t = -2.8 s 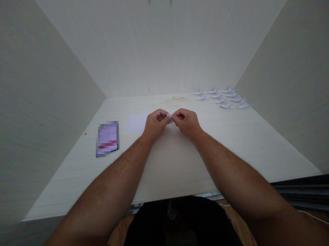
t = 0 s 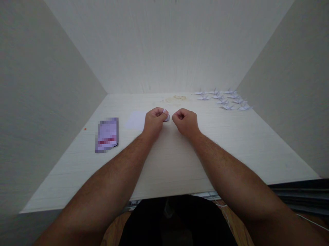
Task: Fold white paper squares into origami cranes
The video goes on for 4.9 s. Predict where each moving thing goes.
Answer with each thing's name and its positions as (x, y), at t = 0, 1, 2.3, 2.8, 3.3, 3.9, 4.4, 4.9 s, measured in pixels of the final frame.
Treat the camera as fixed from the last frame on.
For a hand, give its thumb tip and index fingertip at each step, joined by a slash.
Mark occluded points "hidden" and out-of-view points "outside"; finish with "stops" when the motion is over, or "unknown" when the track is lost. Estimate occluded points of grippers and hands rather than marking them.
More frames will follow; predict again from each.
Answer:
white origami paper crane: (167, 115) (167, 116) (171, 113) (172, 112) (171, 112) (172, 111) (173, 112) (173, 115)
left hand: (168, 114)/(166, 115) (170, 115)/(168, 116) (171, 114)/(169, 113) (173, 115)/(170, 113) (170, 113)/(170, 111) (173, 115)/(171, 111) (175, 117)/(172, 112) (172, 119)/(171, 115)

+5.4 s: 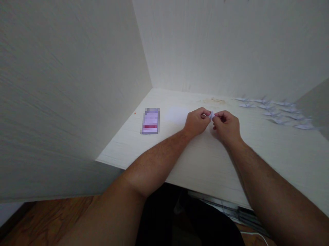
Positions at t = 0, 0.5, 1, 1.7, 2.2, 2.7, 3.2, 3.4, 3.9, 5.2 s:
left hand: (207, 118)/(210, 116) (208, 115)/(207, 117) (206, 115)/(207, 115) (209, 113)/(207, 113) (208, 113)/(205, 114) (209, 114)/(206, 115) (208, 111)/(208, 105) (212, 114)/(211, 109) (212, 113)/(209, 113) (213, 115)/(210, 116)

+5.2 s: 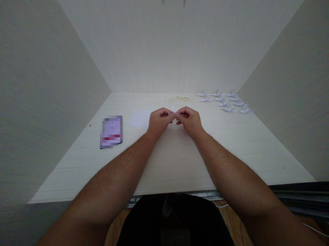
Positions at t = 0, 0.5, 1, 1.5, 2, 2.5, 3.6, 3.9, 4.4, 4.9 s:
left hand: (176, 115)/(174, 116) (174, 114)/(172, 114) (170, 109)/(174, 110) (176, 115)/(172, 114) (172, 112)/(167, 115) (171, 110)/(169, 113) (169, 108)/(170, 112) (165, 107)/(167, 110) (164, 107)/(162, 110) (163, 107)/(162, 110)

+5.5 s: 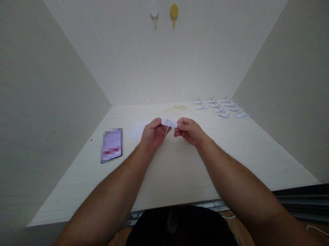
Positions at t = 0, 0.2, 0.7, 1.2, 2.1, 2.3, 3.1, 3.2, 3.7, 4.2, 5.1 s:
white origami paper crane: (169, 123) (170, 124) (169, 123) (171, 124) (171, 124) (172, 124) (170, 120) (168, 118) (172, 118) (193, 112) (208, 113)
left hand: (163, 118)/(160, 122) (163, 118)/(160, 123) (162, 117)/(161, 121) (170, 121)/(166, 124) (166, 117)/(170, 122) (165, 117)/(170, 122) (161, 115)/(162, 120) (159, 115)/(160, 119) (165, 118)/(165, 121) (171, 120)/(170, 123) (172, 122)/(171, 125)
right hand: (177, 124)/(179, 127) (177, 125)/(179, 127) (177, 124)/(178, 126) (174, 122)/(177, 125) (176, 122)/(178, 126) (176, 121)/(178, 126) (180, 115)/(180, 121) (178, 116)/(181, 119) (175, 121)/(178, 123) (196, 114)/(196, 117) (210, 113)/(208, 114)

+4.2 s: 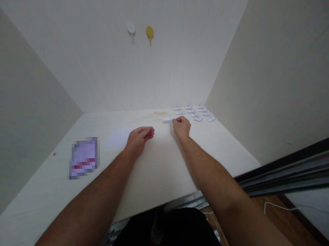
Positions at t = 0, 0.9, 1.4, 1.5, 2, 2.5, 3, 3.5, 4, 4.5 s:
white origami paper crane: (172, 119) (186, 118) stops
left hand: (152, 127)/(152, 129) (153, 129)/(153, 131) (153, 129)/(153, 131) (153, 129)/(153, 131) (154, 129)/(153, 131) (156, 132)/(156, 133) (138, 139)/(130, 132) (140, 138)/(134, 135) (141, 137)/(137, 135) (130, 128)/(130, 128)
right hand: (175, 120)/(175, 122) (188, 118)/(186, 120) stops

